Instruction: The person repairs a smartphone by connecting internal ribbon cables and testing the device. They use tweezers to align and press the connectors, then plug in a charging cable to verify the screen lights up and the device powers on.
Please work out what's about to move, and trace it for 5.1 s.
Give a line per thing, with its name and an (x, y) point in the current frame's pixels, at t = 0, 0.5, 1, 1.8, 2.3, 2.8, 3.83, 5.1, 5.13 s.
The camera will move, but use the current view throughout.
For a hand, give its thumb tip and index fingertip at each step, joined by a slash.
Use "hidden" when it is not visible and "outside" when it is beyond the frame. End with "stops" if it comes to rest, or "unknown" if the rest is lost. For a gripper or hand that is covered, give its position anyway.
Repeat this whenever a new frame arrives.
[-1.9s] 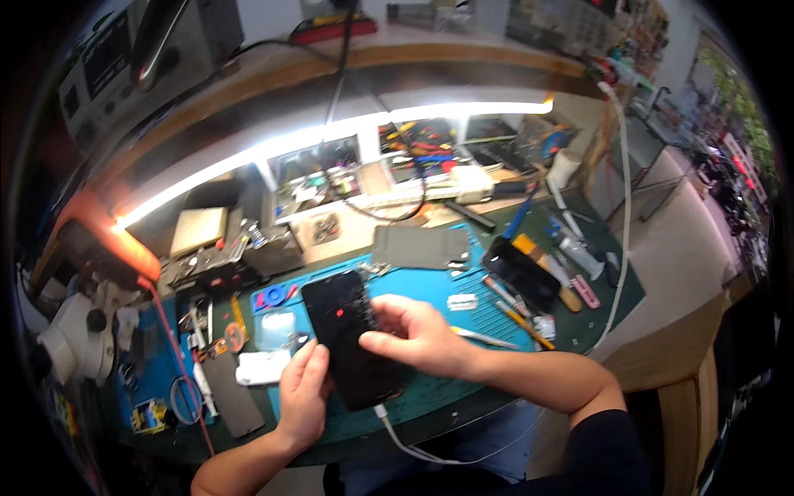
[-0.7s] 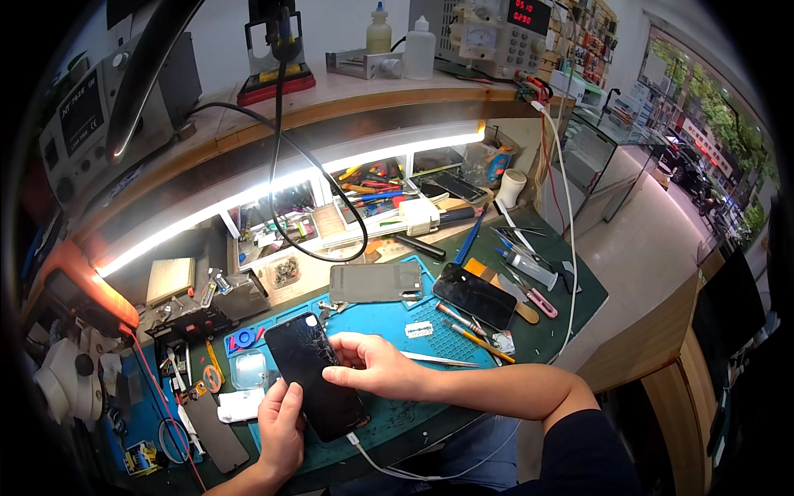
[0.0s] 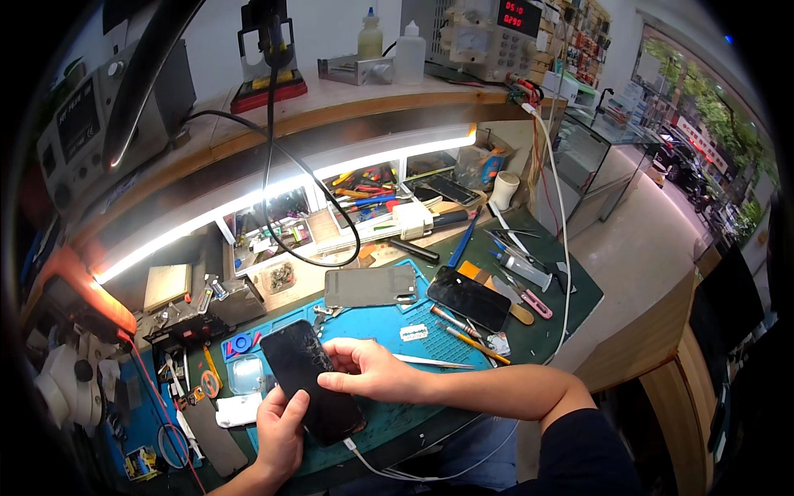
black smartphone with cracked screen: (311, 382) (311, 382) (317, 380) (318, 382) (308, 387) (304, 388) (290, 393) (281, 391) (282, 391)
white charging cable: (564, 332) (564, 332) (564, 332) (564, 332) (564, 332) (564, 332) (520, 403) (528, 390) (528, 390)
gray charging cable with black plug: hidden (552, 86) (560, 71) (577, 251) (572, 253) (569, 306) (528, 376) (504, 400) (504, 400)
left hand: (303, 393)/(308, 375) (306, 390)/(311, 376) (310, 385)/(314, 373) (317, 390)/(324, 374) (313, 391)/(315, 365) (309, 396)/(325, 366) (239, 394)/(309, 355) (234, 391)/(292, 348) (235, 392)/(292, 348)
right hand: (320, 381)/(310, 366) (535, 143)/(543, 122) (570, 93)/(569, 96) (603, 367)/(599, 373) (534, 453)/(531, 452) (541, 453)/(535, 446) (342, 454)/(347, 442) (343, 446)/(328, 429) (344, 445)/(329, 428)

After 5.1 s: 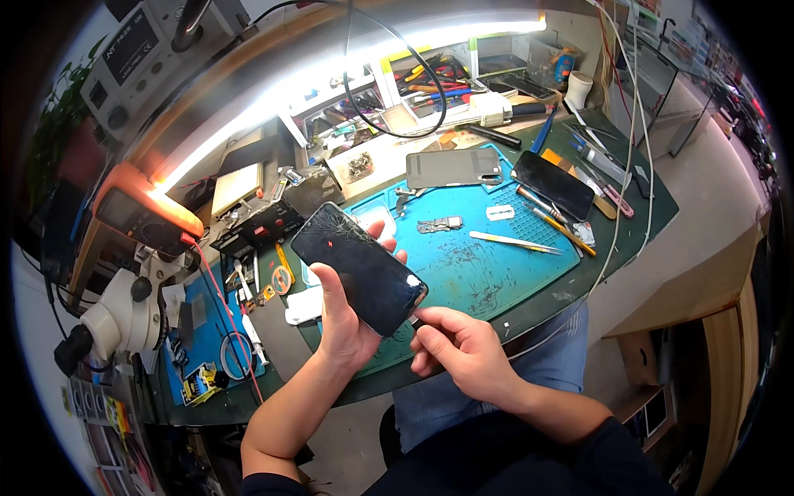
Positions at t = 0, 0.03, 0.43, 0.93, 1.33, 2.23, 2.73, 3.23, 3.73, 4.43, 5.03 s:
black smartphone with cracked screen: (360, 269) (361, 269) (354, 270) (356, 272) (365, 271) (392, 263) (398, 262) (400, 267) (401, 268) (408, 270) (412, 266)
gray charging cable with black plug: (588, 295) (588, 296) (592, 294) (590, 294) (590, 242) stops
left hand: (307, 266)/(373, 227) (308, 266)/(373, 227) (317, 274)/(356, 226) (323, 278)/(379, 238) (305, 257)/(387, 234) (340, 249)/(405, 239) (352, 250)/(404, 241) (361, 253)/(411, 243) (393, 269)/(410, 248) (387, 261)/(415, 248) (381, 255)/(419, 240)
right hand: (422, 335)/(406, 318) (422, 333)/(407, 317) (423, 329)/(410, 317) (420, 331)/(422, 294) (437, 298)/(423, 287) (404, 203)/(402, 217) (413, 202)/(406, 213) (412, 206)/(408, 219) (416, 205)/(417, 228) (423, 206)/(423, 225) (429, 199)/(424, 219)

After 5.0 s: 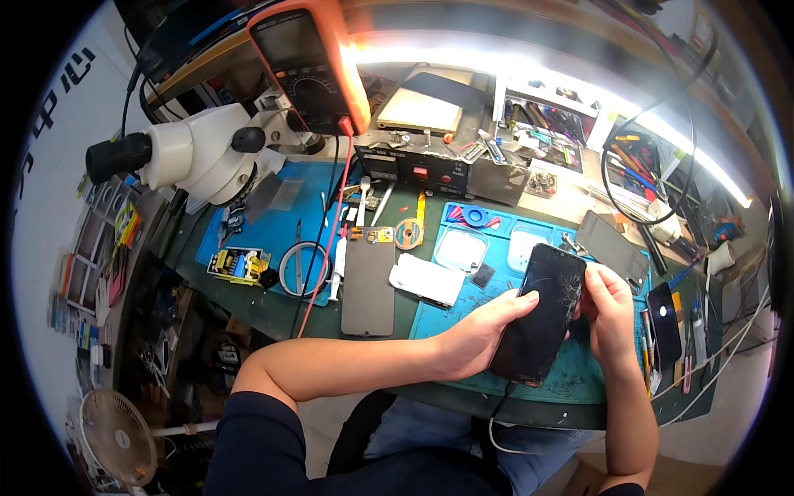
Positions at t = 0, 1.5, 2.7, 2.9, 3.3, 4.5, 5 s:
left hand: (535, 291)/(562, 297) (524, 291)/(556, 302) (529, 313)/(550, 300) (529, 311)/(549, 299) unknown
right hand: (591, 268)/(574, 280) (578, 270)/(564, 287) (579, 270)/(563, 287) (579, 270)/(563, 287) (580, 269)/(563, 284) (571, 267)/(553, 279) (569, 266)/(552, 279)

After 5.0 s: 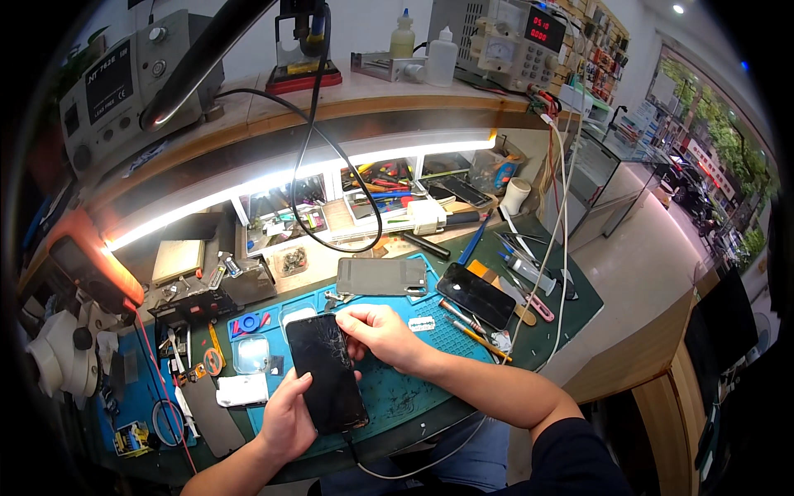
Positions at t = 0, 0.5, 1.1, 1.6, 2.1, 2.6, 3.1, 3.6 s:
black smartphone with cracked screen: (326, 373) (327, 374) (325, 373) (310, 364) stops
left hand: (310, 374)/(332, 350) (303, 366)/(337, 352) (311, 369)/(330, 349) (308, 369)/(313, 347) stops
right hand: (338, 318)/(333, 335) (342, 315)/(337, 333) (342, 319)/(334, 330) (334, 344)/(331, 350) (335, 344)/(334, 351) (336, 344)/(335, 351) (336, 343)/(333, 352) (329, 342)/(327, 349)

